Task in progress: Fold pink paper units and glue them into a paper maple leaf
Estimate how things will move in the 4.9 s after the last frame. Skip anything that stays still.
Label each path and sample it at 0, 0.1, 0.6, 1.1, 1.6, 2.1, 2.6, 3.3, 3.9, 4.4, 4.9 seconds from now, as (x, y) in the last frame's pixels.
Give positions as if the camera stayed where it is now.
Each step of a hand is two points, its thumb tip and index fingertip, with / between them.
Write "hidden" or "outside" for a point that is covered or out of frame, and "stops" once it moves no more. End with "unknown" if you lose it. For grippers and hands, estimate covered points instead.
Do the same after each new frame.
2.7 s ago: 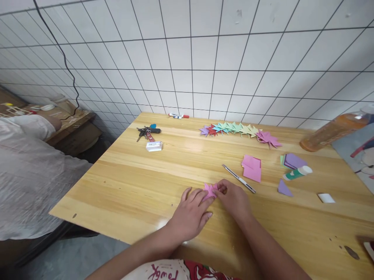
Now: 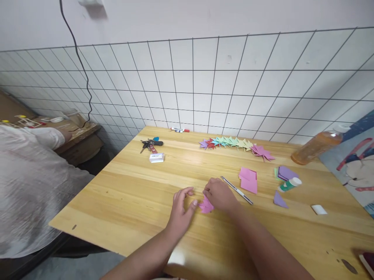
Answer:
pink folded paper leaf: (206, 205) (206, 206) (212, 213) (207, 203) (204, 180) (207, 181) stops
pink folded paper triangle unit: (247, 174) (247, 174) (247, 174) (247, 174) (247, 174) (247, 175) (228, 187) (217, 196) (212, 200) (214, 197) (217, 193)
left hand: (195, 200)/(193, 189) (193, 199)/(193, 190) (191, 198)/(193, 190) (185, 195)/(188, 188) (187, 195)/(189, 189) (215, 207)/(221, 210) (209, 194)/(218, 199) (217, 191)/(215, 202) (215, 200)/(215, 190) (213, 204)/(215, 189) (213, 195)/(215, 188)
right hand: (206, 189)/(207, 196) (206, 190)/(209, 197) (219, 203)/(205, 199) (211, 206)/(207, 197) (205, 184)/(205, 174) (250, 178)/(251, 172) (234, 192)/(229, 193) (219, 200)/(215, 190) (217, 204)/(210, 199) (221, 199)/(215, 196) (221, 196)/(216, 191)

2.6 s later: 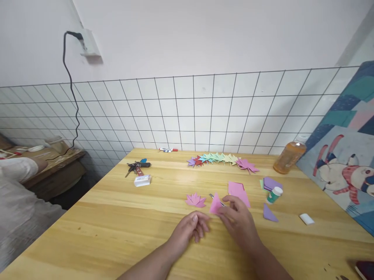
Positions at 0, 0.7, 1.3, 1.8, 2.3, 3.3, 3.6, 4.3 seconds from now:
pink folded paper triangle unit: (216, 205) (206, 217) (200, 223) (202, 219) (205, 213) stops
left hand: (196, 215)/(208, 221) (205, 211)/(204, 225) (204, 223)/(204, 210) (202, 228)/(204, 209) (202, 217)/(204, 208) (207, 221)/(208, 219) (204, 219)/(209, 228) (206, 221)/(206, 234)
right hand: (223, 211)/(218, 212) (209, 223)/(205, 210) (206, 227)/(199, 222) (210, 221)/(204, 218) (210, 217)/(205, 211) (209, 219)/(210, 221) (209, 218)/(212, 222) (209, 217)/(211, 225)

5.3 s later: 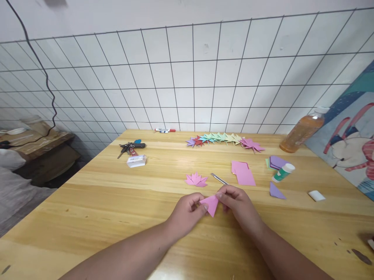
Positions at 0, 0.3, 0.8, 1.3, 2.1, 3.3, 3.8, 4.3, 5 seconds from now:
pink folded paper triangle unit: (210, 204) (208, 196) (207, 194) (205, 192) (208, 193) (207, 189) (208, 190) (206, 190) (210, 188)
left hand: (210, 205)/(209, 211) (207, 198)/(207, 206) (206, 198)/(207, 204) (209, 199)/(210, 205) (211, 201)/(213, 208) (208, 196)/(210, 204) (209, 197)/(210, 205) (208, 195)/(212, 201) (209, 195)/(211, 204)
right hand: (216, 192)/(219, 200) (219, 192)/(217, 185) (211, 208)/(205, 204) (210, 198)/(208, 201) (210, 196)/(212, 203) (208, 195)/(207, 197) (209, 193)/(209, 200) (210, 191)/(209, 198) (210, 191)/(214, 199)

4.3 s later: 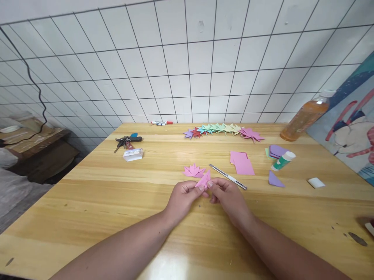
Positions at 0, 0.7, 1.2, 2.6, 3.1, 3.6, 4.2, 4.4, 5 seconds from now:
pink folded paper triangle unit: (204, 181) (207, 178) (207, 179) (204, 182) (206, 194) stops
left hand: (206, 186)/(209, 191) (207, 186)/(209, 194) (210, 187)/(212, 194) (205, 187)/(205, 190) (210, 197)/(209, 200) (207, 188)/(207, 192) (206, 188)/(208, 194) stops
right hand: (207, 181)/(206, 188) (207, 181)/(211, 189) (209, 180)/(213, 190) (204, 188)/(209, 192) (210, 189)/(209, 191) (207, 189)/(208, 190) (208, 187)/(207, 187) (210, 189)/(209, 190) (214, 191)/(206, 196)

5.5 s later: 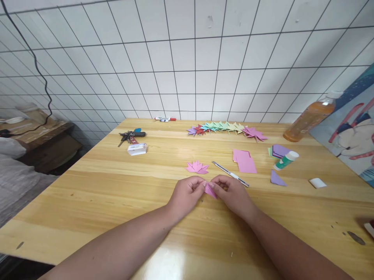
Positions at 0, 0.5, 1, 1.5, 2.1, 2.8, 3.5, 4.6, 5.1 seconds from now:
left hand: (207, 184)/(207, 191) (206, 184)/(207, 193) (208, 184)/(211, 195) (210, 190)/(211, 200) (210, 186)/(212, 196) (213, 192)/(212, 202) (214, 194)/(212, 205) (209, 186)/(211, 188) (208, 184)/(206, 185)
right hand: (212, 184)/(210, 189) (210, 188)/(211, 193) (211, 184)/(213, 190) (210, 185)/(210, 187) (210, 183)/(211, 186) (209, 184)/(210, 188) (216, 175)/(218, 181) (212, 188)/(205, 180) (218, 188)/(209, 170)

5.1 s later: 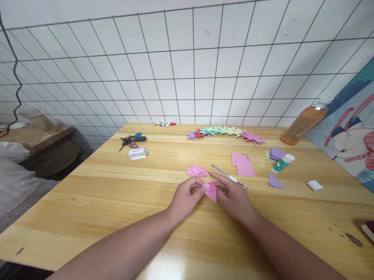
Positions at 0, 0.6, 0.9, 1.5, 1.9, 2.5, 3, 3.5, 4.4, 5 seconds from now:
left hand: (208, 187)/(206, 189) (206, 187)/(207, 180) (207, 185)/(206, 187) (207, 185)/(207, 183) (209, 187)/(208, 187) (207, 185)/(206, 185) (205, 183)/(205, 183) (211, 191)/(209, 187) (211, 192)/(209, 185) (206, 185)/(207, 177)
right hand: (217, 191)/(208, 173) (213, 188)/(213, 186) (215, 188)/(215, 186) (216, 187)/(211, 187) (213, 189)/(211, 173) (211, 188)/(211, 185) (212, 191)/(208, 183) (213, 188)/(211, 190) (215, 190)/(207, 191) (214, 191)/(206, 188)

